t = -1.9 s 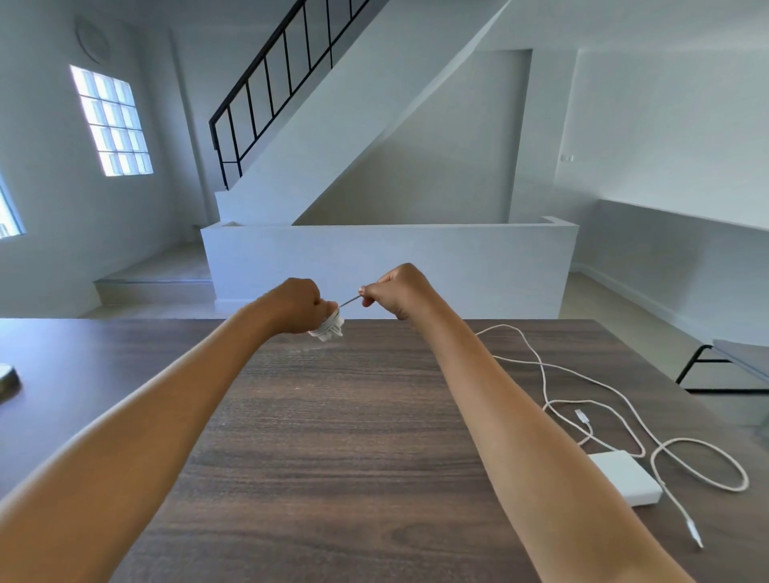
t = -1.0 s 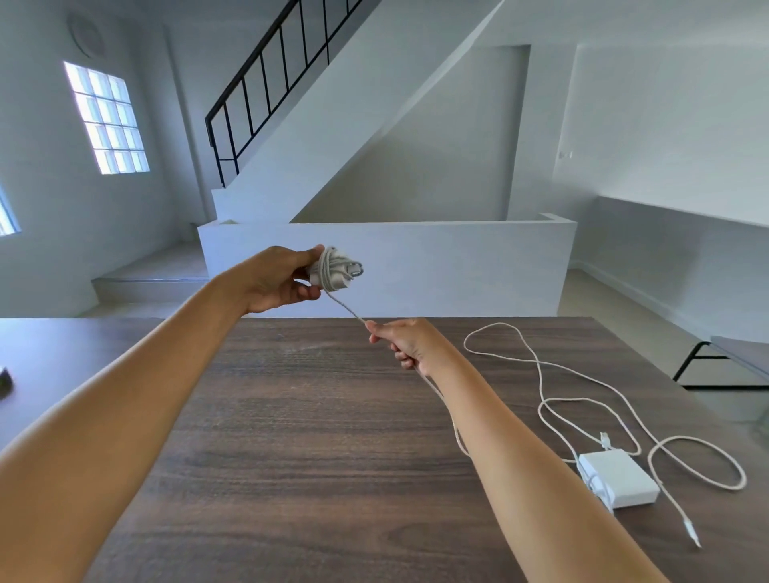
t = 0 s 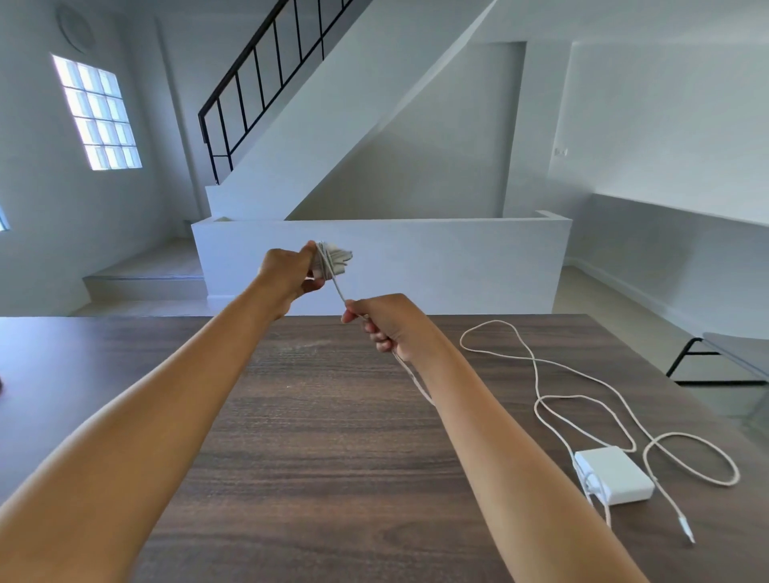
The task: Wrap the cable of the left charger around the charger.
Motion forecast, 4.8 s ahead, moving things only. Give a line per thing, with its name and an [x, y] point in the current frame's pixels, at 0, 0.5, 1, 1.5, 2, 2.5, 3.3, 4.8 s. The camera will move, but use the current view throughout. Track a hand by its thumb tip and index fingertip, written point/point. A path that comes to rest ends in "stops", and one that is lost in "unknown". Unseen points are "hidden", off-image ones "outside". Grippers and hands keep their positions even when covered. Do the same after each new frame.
small white charger with cable: [329, 261] [324, 275] [323, 317] [317, 264] [314, 259] [317, 340] [331, 274] [330, 291]
left hand: [314, 240]/[322, 259] [323, 247]/[331, 276] [330, 291]/[305, 317] [300, 244]/[310, 262] [314, 232]/[324, 258] [330, 315]/[314, 341] [315, 262]/[328, 274] [324, 280]/[337, 290]
right hand: [348, 306]/[347, 323] [376, 310]/[386, 325] [360, 274]/[360, 288] [328, 314]/[326, 325] [356, 323]/[360, 337] [367, 287]/[377, 294] [347, 298]/[339, 309] [378, 295]/[372, 308]

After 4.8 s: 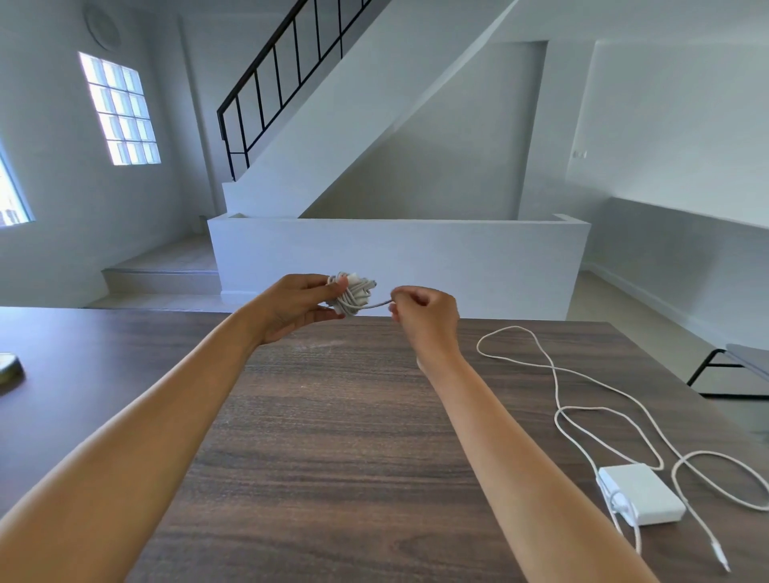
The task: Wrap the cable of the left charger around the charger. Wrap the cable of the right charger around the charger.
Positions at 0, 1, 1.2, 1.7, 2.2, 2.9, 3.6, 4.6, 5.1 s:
small white charger with cable: [350, 293] [360, 297] [361, 298] [361, 299] [365, 294] [358, 327] [340, 395] [324, 396] [324, 396]
left hand: [345, 282]/[357, 292] [358, 288]/[365, 286] [360, 291]/[367, 286] [359, 289]/[367, 298] [365, 283]/[371, 284] [355, 318]/[354, 338] [346, 385]/[334, 409] [392, 372]/[371, 347] [630, 454]/[596, 447]
right hand: [398, 299]/[392, 312] [385, 304]/[380, 302] [378, 307]/[384, 299] [377, 301]/[381, 292] [384, 302]/[387, 297] [376, 318]/[372, 316] [403, 415]/[412, 395] [449, 402]/[458, 381] [701, 448]/[707, 430]

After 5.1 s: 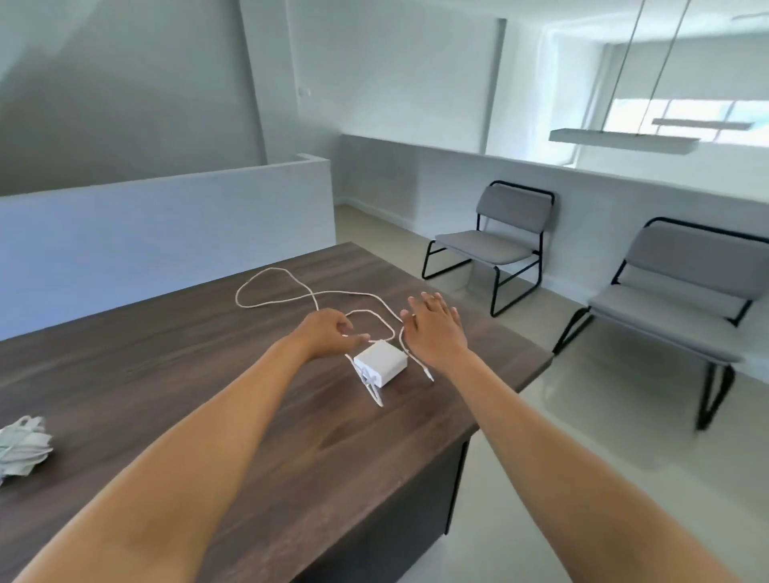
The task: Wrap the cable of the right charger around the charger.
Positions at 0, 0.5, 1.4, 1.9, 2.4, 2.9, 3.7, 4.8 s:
large square white charger with cable: [381, 362] [390, 357] [156, 299] [44, 354] [137, 362] [109, 260] [149, 337] [42, 246]
left hand: [370, 337]/[350, 344] [399, 375]/[375, 359] [168, 293]/[149, 304] [61, 360]/[25, 352] [125, 373]/[147, 345] [113, 266]/[109, 268] [145, 348]/[143, 318] [53, 248]/[35, 262]
right hand: [407, 311]/[411, 297] [451, 359]/[458, 341] [222, 343]/[219, 375] [146, 332]/[148, 344] [173, 292]/[182, 290] [184, 311]/[177, 327] [205, 260]/[211, 266] [182, 310]/[188, 334]

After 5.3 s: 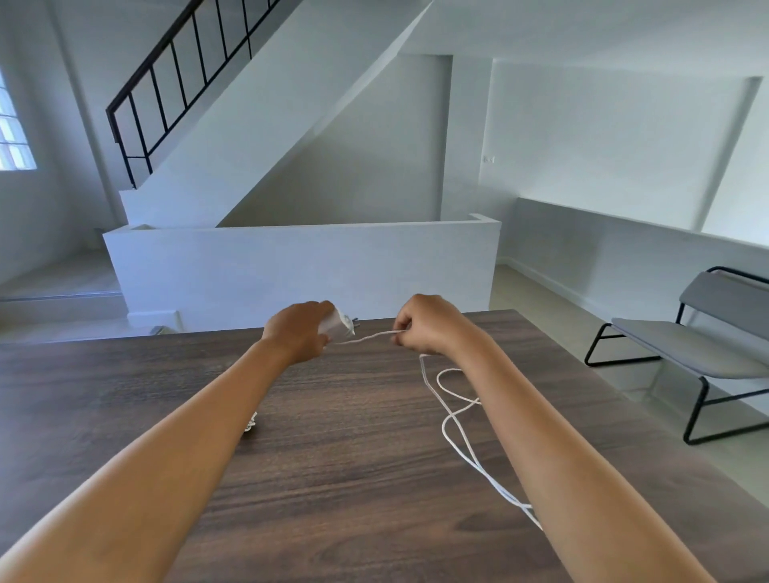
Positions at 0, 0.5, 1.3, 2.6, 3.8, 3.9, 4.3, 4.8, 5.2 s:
large square white charger with cable: [336, 323] [345, 393] [366, 300] [418, 316] [358, 286] [354, 291] [365, 303] [393, 361] [394, 295]
left hand: [330, 331]/[328, 307] [340, 395]/[357, 380] [363, 303]/[363, 310] [409, 321]/[402, 307] [358, 287]/[352, 296] [357, 290]/[349, 301] [361, 310]/[350, 304] [391, 360]/[399, 352] [382, 298]/[394, 299]
right hand: [395, 334]/[395, 334] [417, 332]/[430, 331] [409, 344]/[416, 375] [472, 312]/[495, 327] [415, 334]/[445, 357] [414, 339]/[446, 358] [419, 333]/[434, 350] [436, 308]/[455, 320] [436, 318]/[460, 349]

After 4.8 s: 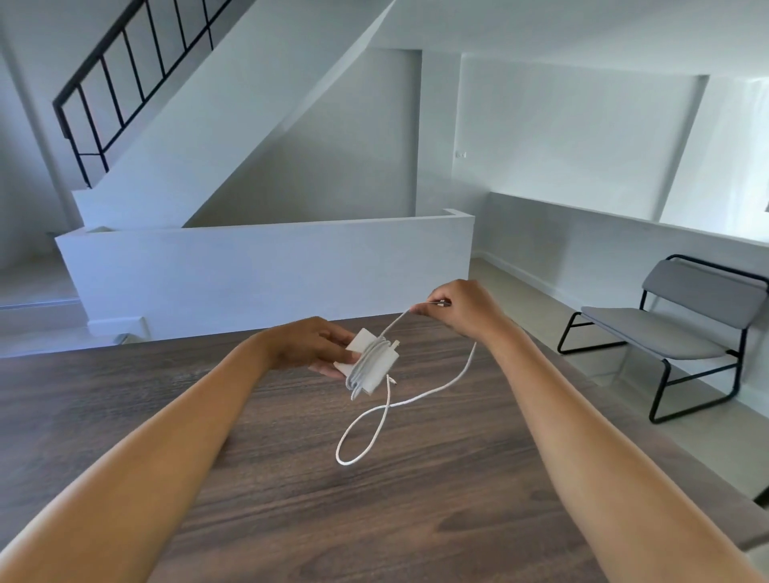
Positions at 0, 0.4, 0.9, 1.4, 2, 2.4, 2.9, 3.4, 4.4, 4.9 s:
large square white charger with cable: [367, 362] [365, 293] [358, 275] [355, 281] [322, 277] [334, 310] [358, 375] [382, 343] [342, 278] [334, 304]
left hand: [364, 361]/[373, 351] [351, 298]/[365, 298] [353, 276]/[356, 279] [354, 282]/[348, 291] [321, 278]/[314, 290] [329, 315]/[316, 304] [351, 371]/[350, 373] [365, 340]/[382, 345] [340, 278]/[332, 282] [336, 308]/[322, 317]
right hand: [409, 305]/[429, 316] [410, 315]/[435, 346] [401, 346]/[412, 361] [424, 376]/[413, 373] [405, 362]/[428, 387] [393, 341]/[421, 363] [430, 277]/[453, 289] [434, 306]/[445, 319] [407, 325]/[407, 366] [401, 324]/[425, 346]

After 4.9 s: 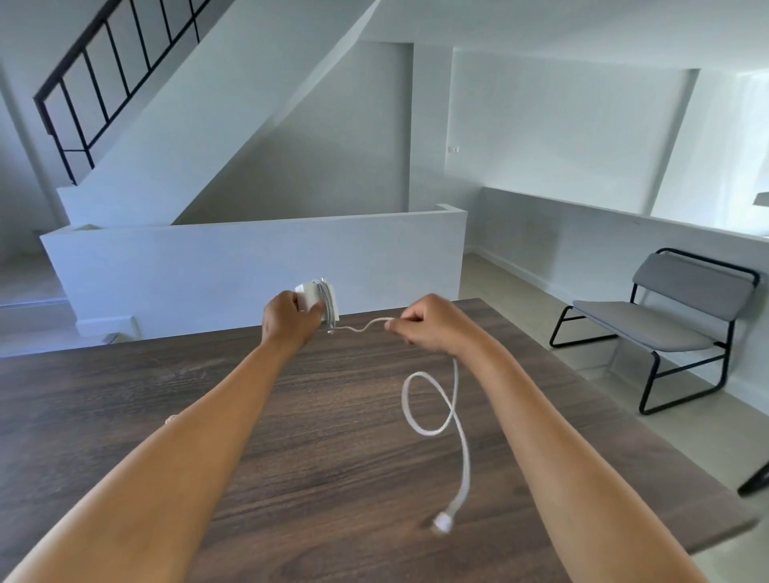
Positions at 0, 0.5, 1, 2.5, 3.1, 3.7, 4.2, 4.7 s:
large square white charger with cable: [317, 302] [349, 353] [359, 306] [339, 352] [366, 324] [315, 277] [316, 299] [363, 361]
left hand: [320, 305]/[307, 314] [344, 350]/[350, 341] [346, 304]/[354, 310] [332, 353]/[343, 335] [346, 324]/[364, 326] [316, 277]/[308, 284] [321, 307]/[310, 295] [344, 357]/[367, 342]
right hand: [384, 321]/[408, 343] [402, 280]/[444, 287] [394, 308]/[411, 334] [403, 276]/[428, 294] [395, 309]/[414, 334] [363, 327]/[384, 357] [378, 317]/[409, 336] [395, 268]/[423, 284]

